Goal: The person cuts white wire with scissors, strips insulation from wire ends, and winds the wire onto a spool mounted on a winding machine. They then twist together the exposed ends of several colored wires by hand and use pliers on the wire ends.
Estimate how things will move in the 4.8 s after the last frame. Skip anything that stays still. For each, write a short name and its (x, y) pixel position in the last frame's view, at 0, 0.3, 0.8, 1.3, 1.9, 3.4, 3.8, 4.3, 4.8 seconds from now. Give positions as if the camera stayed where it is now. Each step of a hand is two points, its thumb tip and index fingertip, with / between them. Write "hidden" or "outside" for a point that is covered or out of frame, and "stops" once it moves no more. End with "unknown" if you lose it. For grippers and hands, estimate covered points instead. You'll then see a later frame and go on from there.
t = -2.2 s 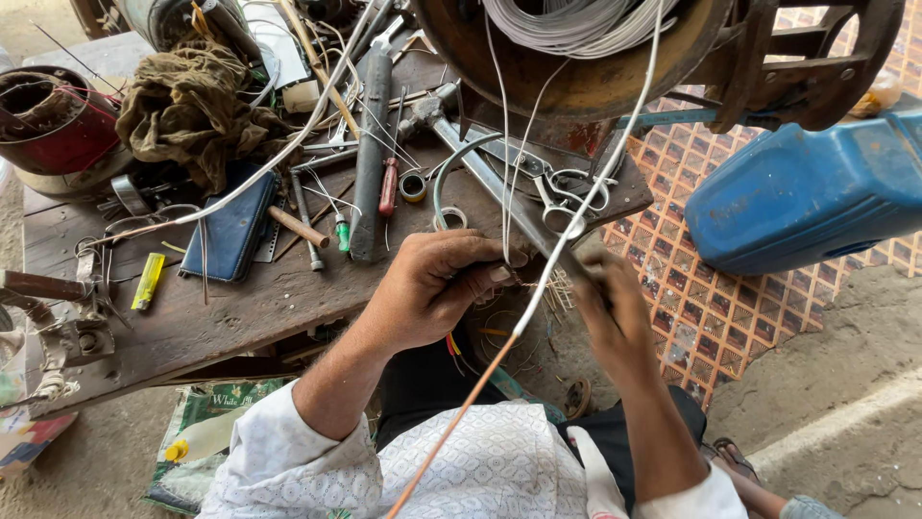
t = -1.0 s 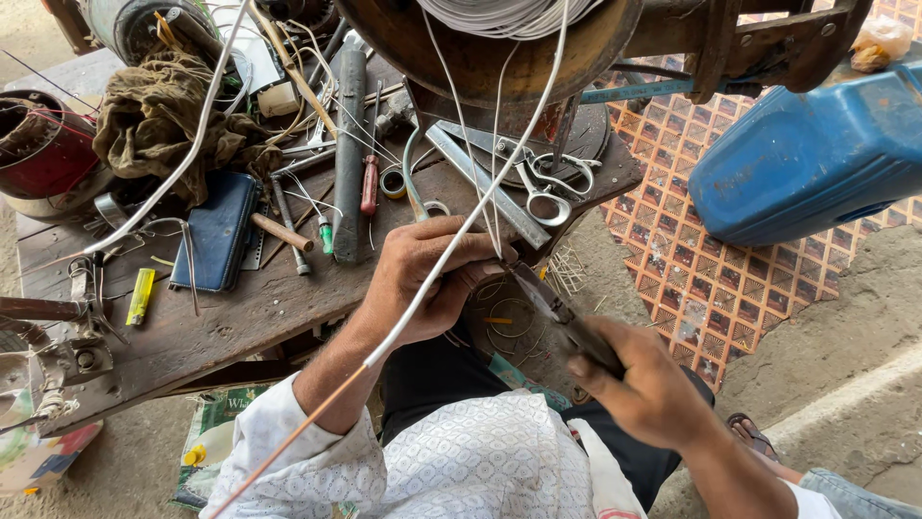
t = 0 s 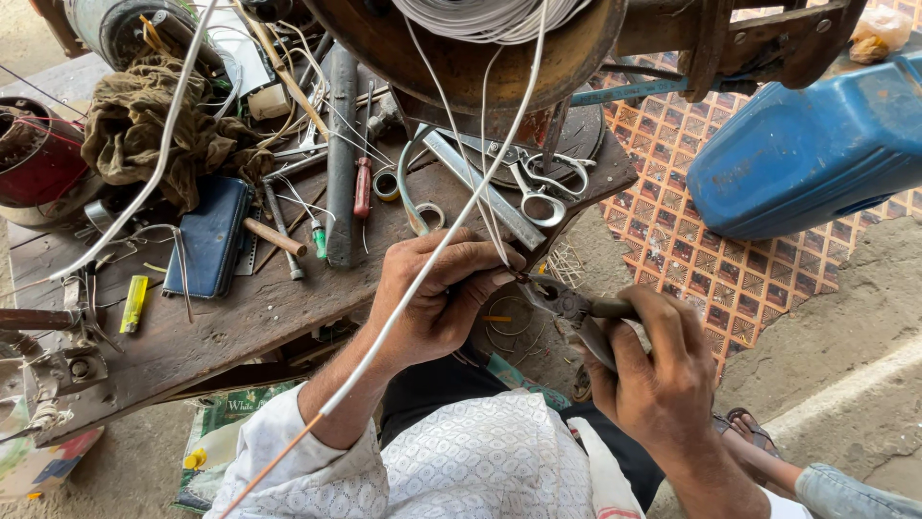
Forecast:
dark metal pliers: (581, 313) (576, 334) (589, 300) (609, 304) (614, 303) (592, 317) (545, 343) (552, 242) (417, 208)
grey cable with red, yellow and blue wires: (405, 198) (408, 195) (404, 196) (415, 196) (428, 204) (413, 214) (409, 208) (404, 211) (391, 221)
pair of thin white wires: (480, 195) (487, 198) (483, 198) (491, 190) (485, 179) (479, 191) (484, 192) (460, 187) (453, 184)
left hand: (506, 276)/(514, 260) (512, 275)/(517, 258) (503, 273)/(510, 258) (522, 265)/(536, 248) (542, 283)/(558, 272) (513, 279)/(522, 262) (504, 275)/(511, 255) (482, 285)/(482, 244) (466, 277)/(463, 254)
right hand: (583, 341)/(612, 322) (586, 398)/(572, 345) (599, 319)/(640, 310) (586, 333)/(592, 306) (552, 284)/(590, 257) (568, 314)/(601, 293) (576, 368)/(569, 381) (560, 269)/(586, 255) (502, 199)/(499, 188)

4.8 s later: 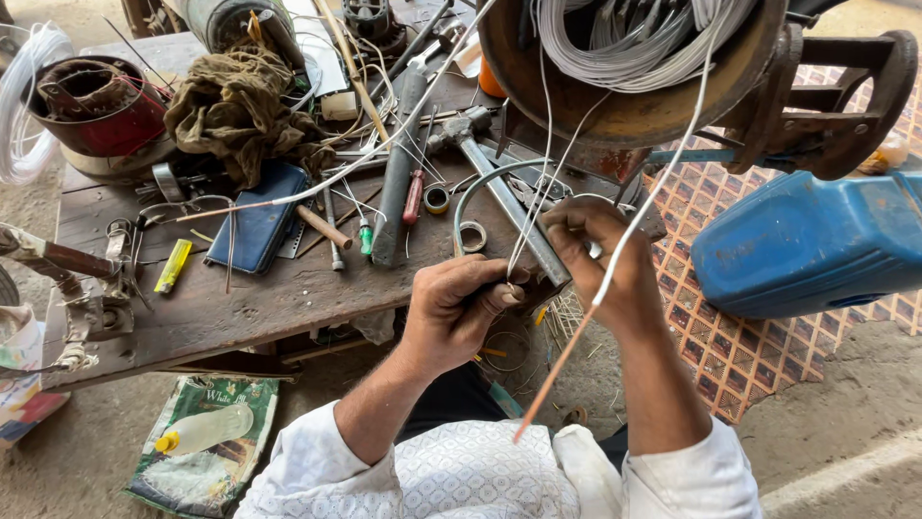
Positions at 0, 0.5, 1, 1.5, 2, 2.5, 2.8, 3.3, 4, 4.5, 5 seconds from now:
grey cable with red, yellow and blue wires: (457, 231) (457, 227) (461, 219) (468, 257) (467, 264) (467, 273) (475, 274) (469, 247) (465, 254) (473, 264) (485, 237)
thick white wire with copper end: (648, 202) (648, 202) (648, 202) (648, 202) (679, 187) (651, 238) stops
pair of thin white wires: (536, 206) (535, 200) (535, 193) (538, 218) (538, 218) (538, 218) (538, 218) (538, 218) (536, 230) (517, 178) (517, 178)
left hand: (518, 294)/(519, 273) (514, 273)/(520, 264) (518, 283)/(525, 259) (452, 297)/(456, 276) (460, 334)/(473, 320) (473, 353)/(482, 335) (495, 343)/(502, 328) (489, 308)/(497, 296) (489, 309)/(506, 275) (484, 368)/(520, 329) (510, 373)/(517, 351)
right hand: (556, 231)/(552, 221) (533, 258)/(521, 236) (535, 245)/(520, 222) (720, 263)/(721, 199) (636, 264)/(618, 245) (604, 317)/(605, 249) (522, 358)/(533, 323) (537, 371)/(560, 349) (531, 380)/(540, 346) (539, 400)/(552, 369) (560, 379)/(566, 362)

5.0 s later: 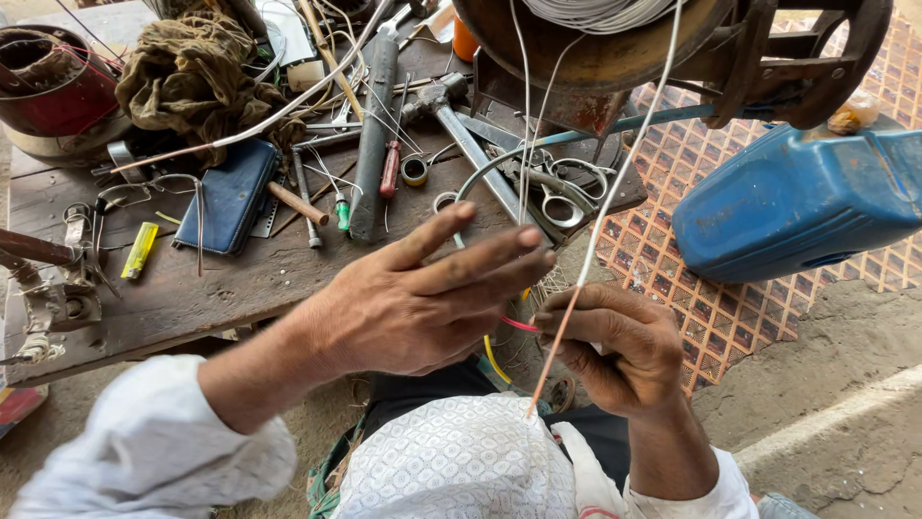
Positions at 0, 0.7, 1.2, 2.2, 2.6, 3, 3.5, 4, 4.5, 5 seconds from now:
grey cable with red, yellow and blue wires: (461, 198) (476, 257) (465, 176) (466, 187) (476, 195) (471, 190) (482, 178) stops
thick white wire with copper end: (622, 173) (622, 173) (622, 173) (645, 139) (593, 186) (593, 169) (594, 167) (595, 167) (605, 169) (614, 169)
left hand: (493, 336)/(499, 313) (485, 308)/(509, 223) (514, 250)/(526, 232) (540, 289)/(552, 274) (561, 291)/(588, 274) (578, 282)/(586, 265) (568, 281)/(573, 263) (567, 271)/(584, 245) (581, 271)/(593, 258) (590, 270)/(599, 257)
right hand: (542, 337)/(548, 320) (549, 281)/(559, 269) (594, 261)/(592, 245) (645, 238)/(646, 214) (608, 300)/(603, 281) (602, 294)/(601, 269) (600, 292)/(596, 269) (596, 293)/(591, 270) (632, 269)/(605, 281) (610, 279)/(618, 263)

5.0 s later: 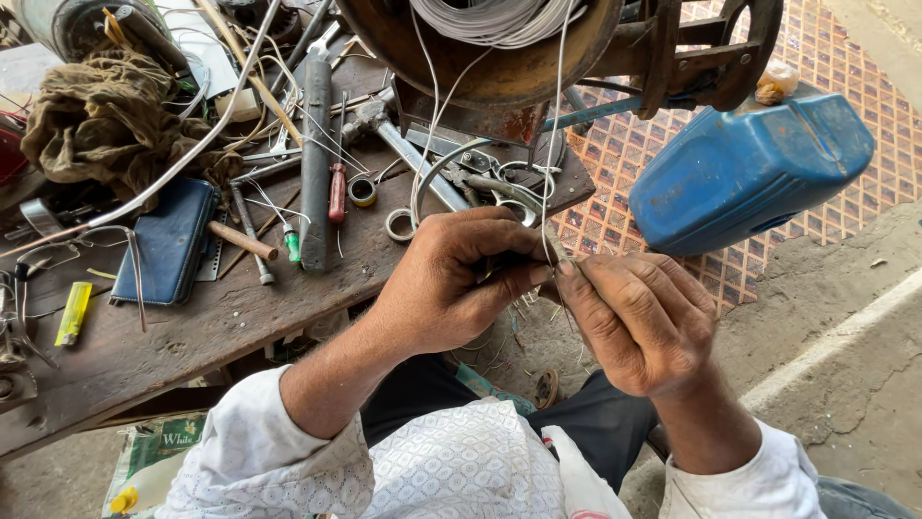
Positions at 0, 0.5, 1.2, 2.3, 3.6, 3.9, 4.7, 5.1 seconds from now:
thick white wire with copper end: (549, 173) (557, 177) (556, 177) (558, 176) (556, 183) (554, 183) (547, 184) (523, 180)
left hand: (540, 276)/(546, 261) (537, 282)/(557, 260) (540, 280)/(556, 260) (541, 286)/(559, 265) (547, 288)/(555, 272) (544, 279)/(556, 264) (533, 274)/(544, 257) (470, 272)/(492, 221)
right hand: (561, 280)/(566, 265) (594, 275)/(561, 264) (568, 290)/(556, 279) (558, 290)/(578, 272) (554, 296)/(599, 288) (586, 294)/(565, 283) (552, 306)/(553, 294) (523, 238)/(532, 233)

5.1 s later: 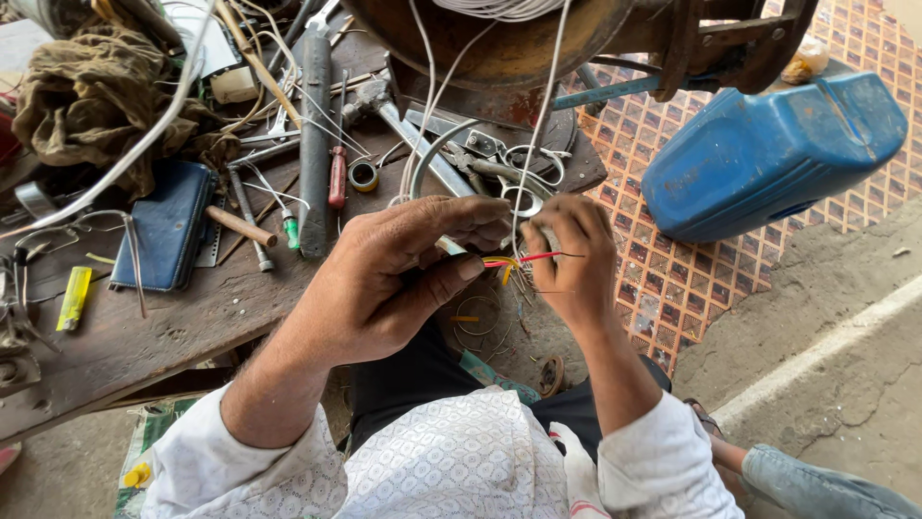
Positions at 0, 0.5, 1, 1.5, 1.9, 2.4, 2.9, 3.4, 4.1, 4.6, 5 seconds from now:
dark metal pliers: (497, 169) (485, 164) (640, 188) (593, 321) (568, 319) (562, 335) (579, 314) (584, 307) (584, 332) (596, 310) (517, 282)
grey cable with red, yellow and blue wires: (416, 182) (416, 195) (425, 191) (425, 186) (423, 186) (422, 180) (424, 178) (428, 182) (436, 188) (443, 196) (418, 199)
thick white wire with copper end: (527, 166) (522, 156) (530, 159) (533, 161) (535, 161) (540, 158) (530, 166) (529, 167) (531, 164) (556, 157) (510, 158)
left hand: (469, 264)/(493, 210) (504, 275)/(526, 239) (520, 280)/(531, 266) (515, 269)/(523, 253) (517, 266)/(525, 252) (515, 272)/(523, 253) (508, 275)/(519, 253) (518, 271)/(524, 248) (526, 275)/(540, 261) (561, 293)/(577, 275) (485, 282)/(493, 261)
right hand: (529, 225)/(538, 220) (501, 156)/(509, 168) (633, 229)/(624, 220) (571, 368)/(577, 336) (557, 360)/(574, 327) (582, 419)/(559, 324) (572, 345)/(609, 313) (579, 335)/(633, 307) (594, 382)/(567, 354) (563, 325)/(593, 305) (513, 294)/(532, 277)

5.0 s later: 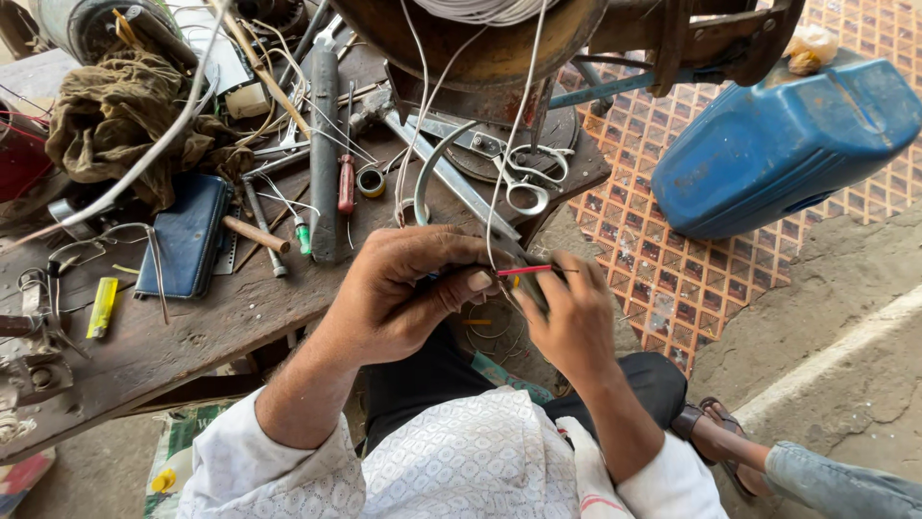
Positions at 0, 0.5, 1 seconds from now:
dark metal pliers: (524, 281) (472, 166) (472, 166)
silver scissors: (501, 154) (504, 151) (573, 261)
grey cable with red, yellow and blue wires: (419, 199) (429, 197) (451, 187)
thick white wire with copper end: (507, 156) (516, 150) (549, 128)
left hand: (487, 277)/(494, 257) (512, 277)/(523, 256) (590, 265)/(603, 246)
right hand: (521, 294)/(539, 276) (526, 185)/(527, 165) (558, 296)/(559, 296)

